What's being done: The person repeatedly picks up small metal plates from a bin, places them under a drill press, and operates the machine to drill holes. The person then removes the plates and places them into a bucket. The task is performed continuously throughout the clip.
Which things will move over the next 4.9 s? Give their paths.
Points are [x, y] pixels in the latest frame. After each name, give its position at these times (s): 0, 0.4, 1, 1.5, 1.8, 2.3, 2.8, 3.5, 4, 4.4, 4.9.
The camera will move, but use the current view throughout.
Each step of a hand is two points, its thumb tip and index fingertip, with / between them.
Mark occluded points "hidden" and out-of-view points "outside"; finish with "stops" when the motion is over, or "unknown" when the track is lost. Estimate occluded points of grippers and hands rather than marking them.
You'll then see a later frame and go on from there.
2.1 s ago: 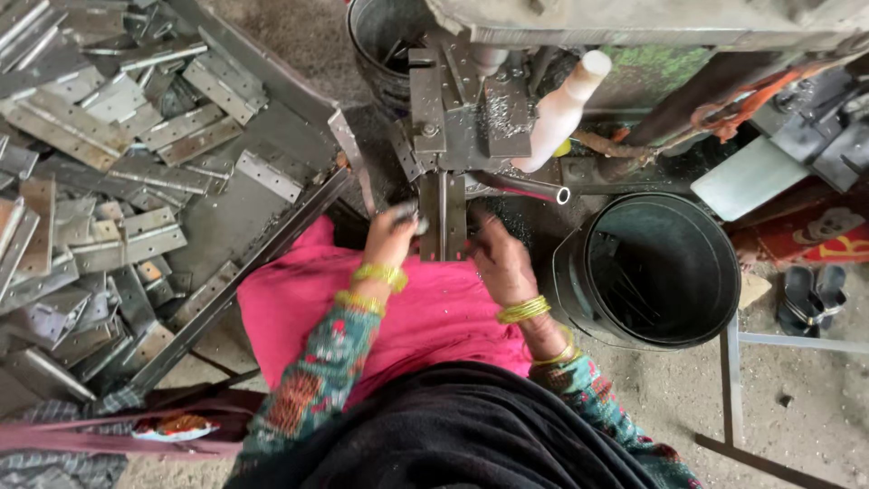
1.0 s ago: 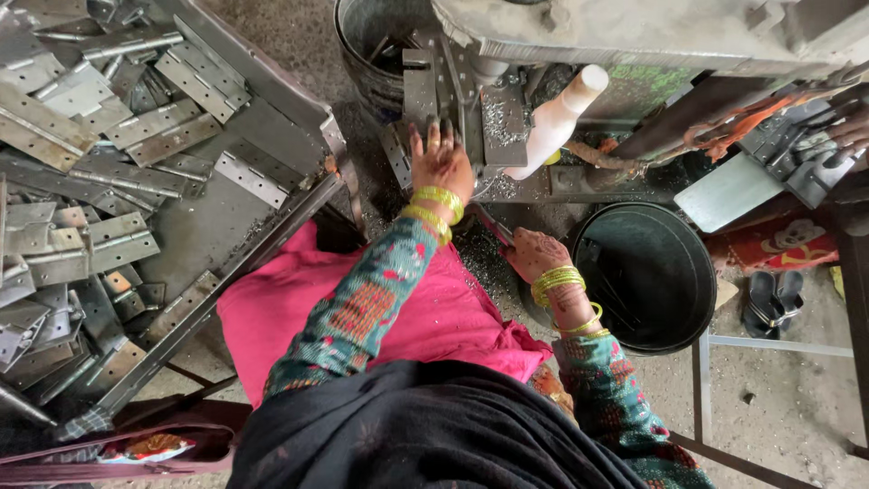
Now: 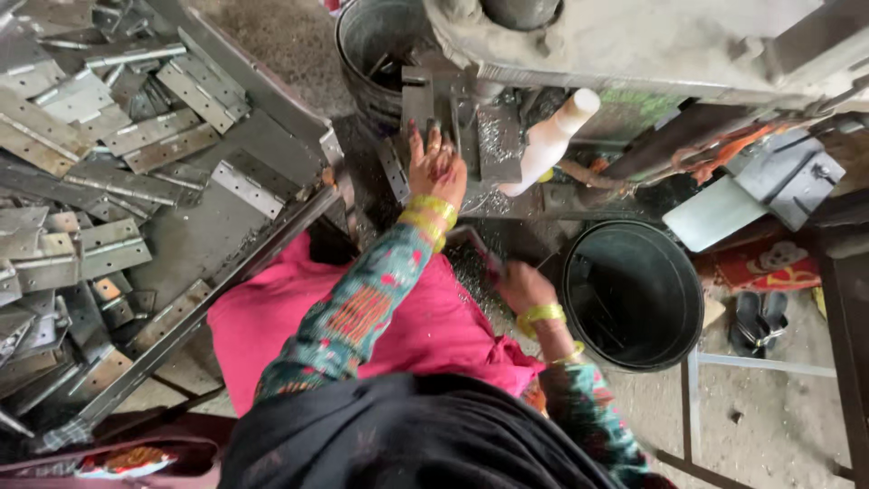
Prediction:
bent drill press lever with red grip: [485, 254] [487, 258] [484, 252] [490, 251] [517, 237] [515, 240] [495, 245] [490, 261] [492, 259] [488, 255] [505, 270]
open steel hinge: [445, 125] [448, 111] [442, 103] [441, 104] [462, 181] [451, 155] [456, 146] [450, 122] [455, 101] [443, 93] [465, 114]
left hand: [452, 163]/[448, 147] [452, 151]/[449, 149] [449, 124]/[441, 119] [450, 151]/[445, 131] [458, 207]/[474, 189] [463, 187]/[460, 167] [468, 175]/[458, 157] [465, 162]/[455, 147] [467, 144]/[461, 122] [450, 123]/[446, 119] [388, 198]/[381, 187]
right hand: [494, 273]/[510, 278] [491, 281]/[502, 283] [489, 275]/[505, 280] [506, 260]/[520, 250] [534, 210]/[545, 205] [533, 209]/[545, 209] [509, 263]/[524, 259] [492, 281]/[507, 281] [495, 281]/[507, 283] [497, 282]/[514, 286] [523, 262]/[532, 255]

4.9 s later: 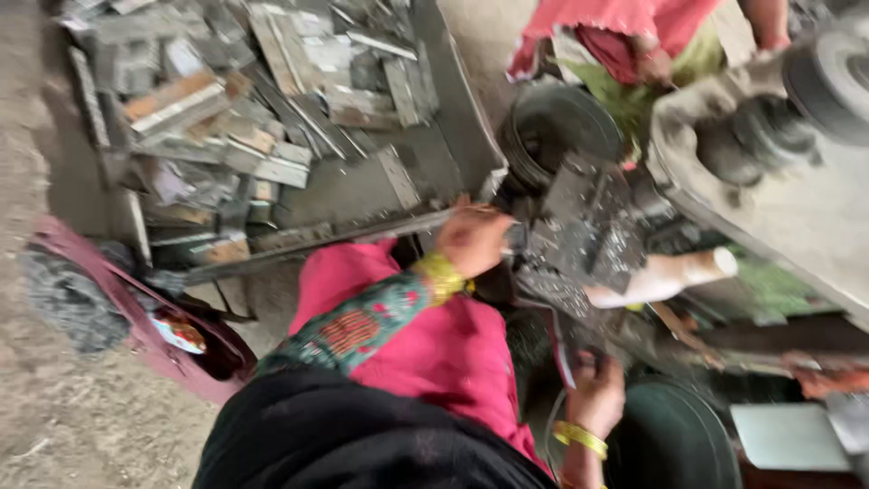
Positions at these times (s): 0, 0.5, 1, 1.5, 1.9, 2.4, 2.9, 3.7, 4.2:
bent drill press lever with red grip: [561, 353] [571, 330] [572, 321] [591, 322] [586, 319] [541, 350] [554, 337] [543, 342] [544, 338]
open steel hinge: [394, 178] [406, 199] [414, 192] [582, 257] [582, 249] [584, 231] [589, 232] [588, 225] [586, 218]
left hand: [497, 237]/[498, 226] [412, 168]/[403, 158] [413, 200]/[414, 186] [570, 289]/[581, 274] [564, 276]/[571, 254] [567, 266]/[562, 248] [567, 267]/[569, 247] [567, 251]/[568, 234] [566, 252]/[566, 238]
right hand: [583, 356]/[592, 354] [600, 315]/[617, 321] [595, 308]/[613, 311] [615, 315]/[623, 317] [603, 322]/[618, 326] [538, 373]/[548, 377] [558, 356]/[570, 367] [541, 366]/[550, 373] [542, 364]/[550, 370]

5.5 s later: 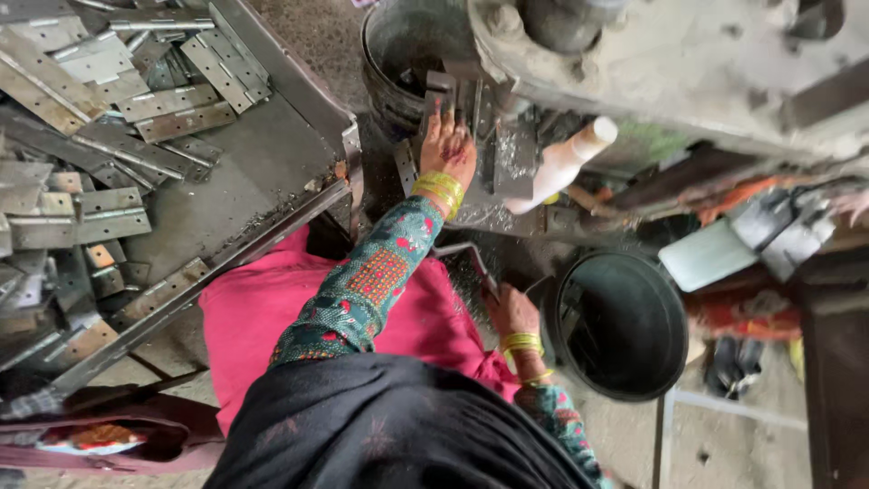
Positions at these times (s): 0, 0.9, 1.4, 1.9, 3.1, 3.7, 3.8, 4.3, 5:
bent drill press lever with red grip: [483, 269] [492, 255] [498, 266] [498, 251] [484, 266] [484, 278] [487, 273] [485, 266] [482, 274]
open steel hinge: [463, 109] [463, 134] [518, 156] [461, 171] [466, 137] [465, 131] [470, 119] [461, 97] [464, 112]
left hand: [468, 132]/[462, 120] [462, 175]/[459, 154] [511, 182]/[512, 179] [462, 210]/[466, 183] [467, 174]/[460, 155] [468, 163]/[467, 140] [466, 163]/[465, 141] [463, 139]/[457, 128] [451, 182]/[453, 156]
right hand: [486, 291]/[501, 293] [514, 273]/[528, 263] [515, 260]/[526, 261] [513, 260]/[529, 257] [493, 289]/[506, 291] [482, 297]/[497, 300] [483, 295]/[500, 297] [483, 290]/[499, 294] [484, 298]/[499, 298]

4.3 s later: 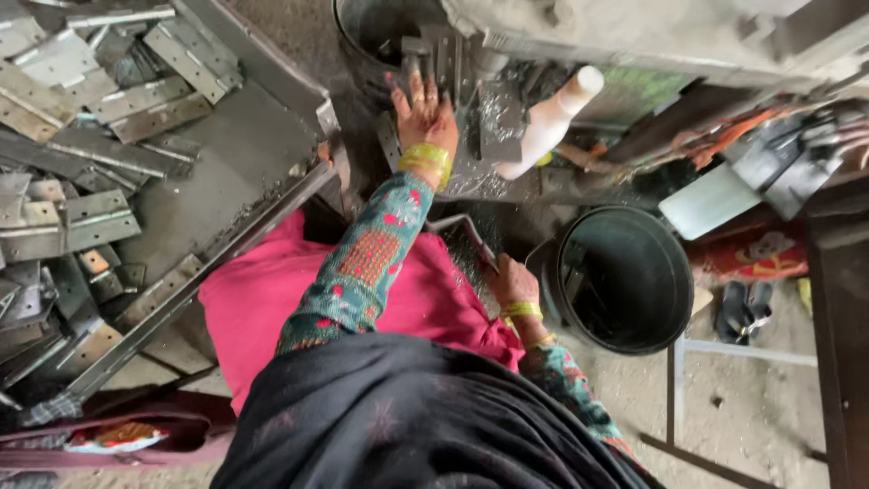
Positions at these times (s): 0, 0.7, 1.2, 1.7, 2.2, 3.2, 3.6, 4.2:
bent drill press lever with red grip: [481, 244] [479, 253] [481, 231] [477, 233] [476, 236] [485, 252] [485, 242] [484, 227]
open steel hinge: [440, 71] [444, 87] [448, 99] stops
open steel hinge: [109, 159] [109, 159] [109, 159] [174, 186] [236, 213] [437, 220] [492, 218] [444, 158]
narrow brownish hinge plate: [160, 118] hidden hidden hidden [205, 185] stops
left hand: [446, 115]/[440, 104] [436, 162]/[435, 134] [227, 131]/[196, 115] [261, 164]/[227, 152] [258, 216]/[239, 197] [448, 222]/[454, 205] [478, 223]/[478, 211] [444, 187]/[442, 161]
right hand: [480, 269]/[497, 271] [482, 277]/[497, 276] [499, 211]/[519, 212] [498, 219]/[517, 210] [493, 224]/[513, 223] [484, 252]/[501, 207] [510, 237]/[508, 228] [502, 225]/[519, 203]

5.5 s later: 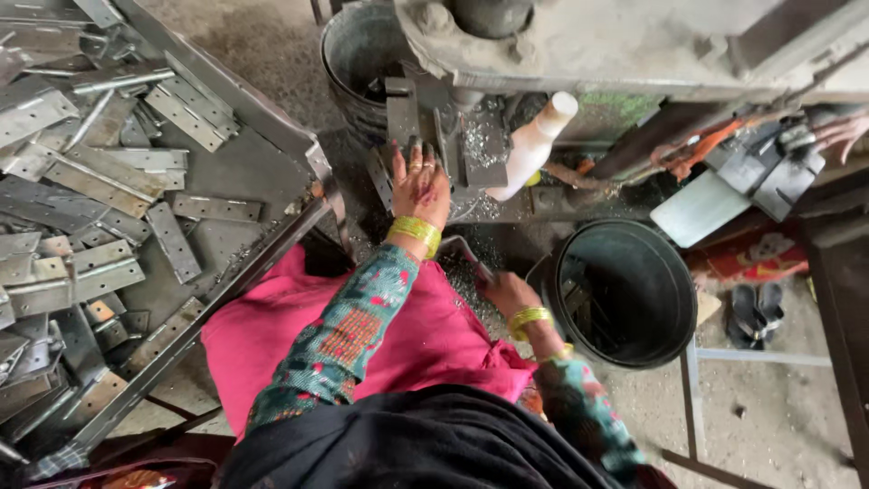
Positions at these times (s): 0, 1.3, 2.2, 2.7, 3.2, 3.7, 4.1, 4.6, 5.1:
bent drill press lever with red grip: [474, 261] [468, 271] [466, 239] [471, 236] [466, 240] [469, 262] stops
open steel hinge: [429, 139] [422, 114] [439, 153] [433, 162] [426, 143] [425, 144] [420, 141] [416, 114] [410, 115]
left hand: [439, 175]/[436, 159] [426, 138]/[423, 126] [427, 183]/[430, 164] [436, 210]/[426, 183] [438, 171]/[430, 153] [432, 186]/[429, 166] [428, 174]/[424, 160] [427, 155]/[425, 142] [412, 144]/[408, 123]
right hand: [480, 277]/[497, 282] [470, 285]/[486, 286] [470, 239]/[487, 229] [477, 237]/[497, 231] [479, 255]/[497, 233] [471, 284]/[488, 283] [468, 287]/[487, 288] [469, 287]/[487, 290] [475, 287]/[489, 290]

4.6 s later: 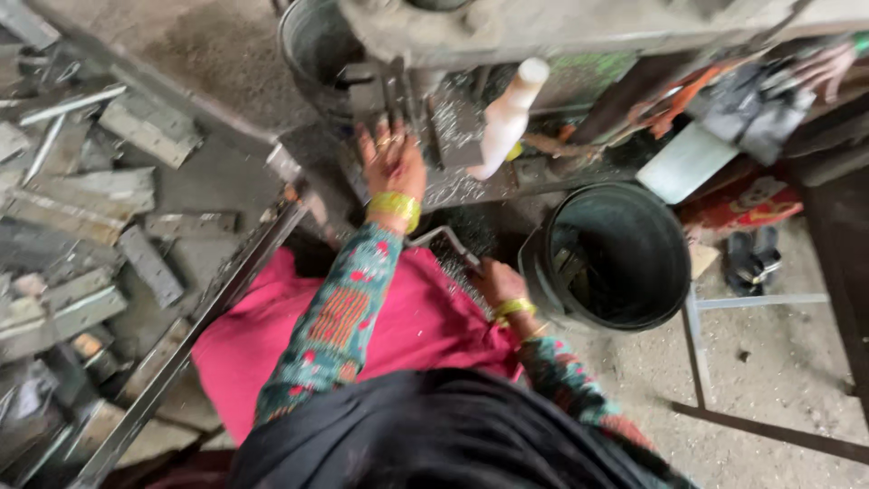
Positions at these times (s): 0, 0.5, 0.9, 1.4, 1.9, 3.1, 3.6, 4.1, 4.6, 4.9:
bent drill press lever with red grip: [463, 253] [464, 255] [456, 237] [468, 245] [465, 213] [451, 217] [462, 209] [473, 201] [469, 218] [468, 223]
open steel hinge: [396, 109] [392, 111] [389, 104] [415, 105] [415, 105] [415, 105] [415, 105] [415, 105] [415, 105] hidden
open steel hinge: hidden hidden hidden hidden hidden [198, 228] [430, 199] [443, 193] [425, 163] [413, 143]
left hand: [413, 149]/[410, 136] [398, 139]/[392, 120] [393, 134]/[390, 109] [398, 170]/[394, 140] [239, 222]/[238, 191] [202, 228]/[182, 214] [422, 213]/[429, 195] [457, 236]/[450, 183] [435, 196]/[443, 171] [427, 181]/[422, 168]
right hand: [469, 276]/[487, 277] [475, 276]/[488, 277] [467, 261]/[481, 264] [481, 265]/[493, 254] [483, 218]/[493, 210] [452, 239]/[466, 219] [449, 250]/[463, 192] [481, 218]/[477, 201] [480, 223]/[484, 209] [477, 243]/[494, 232]

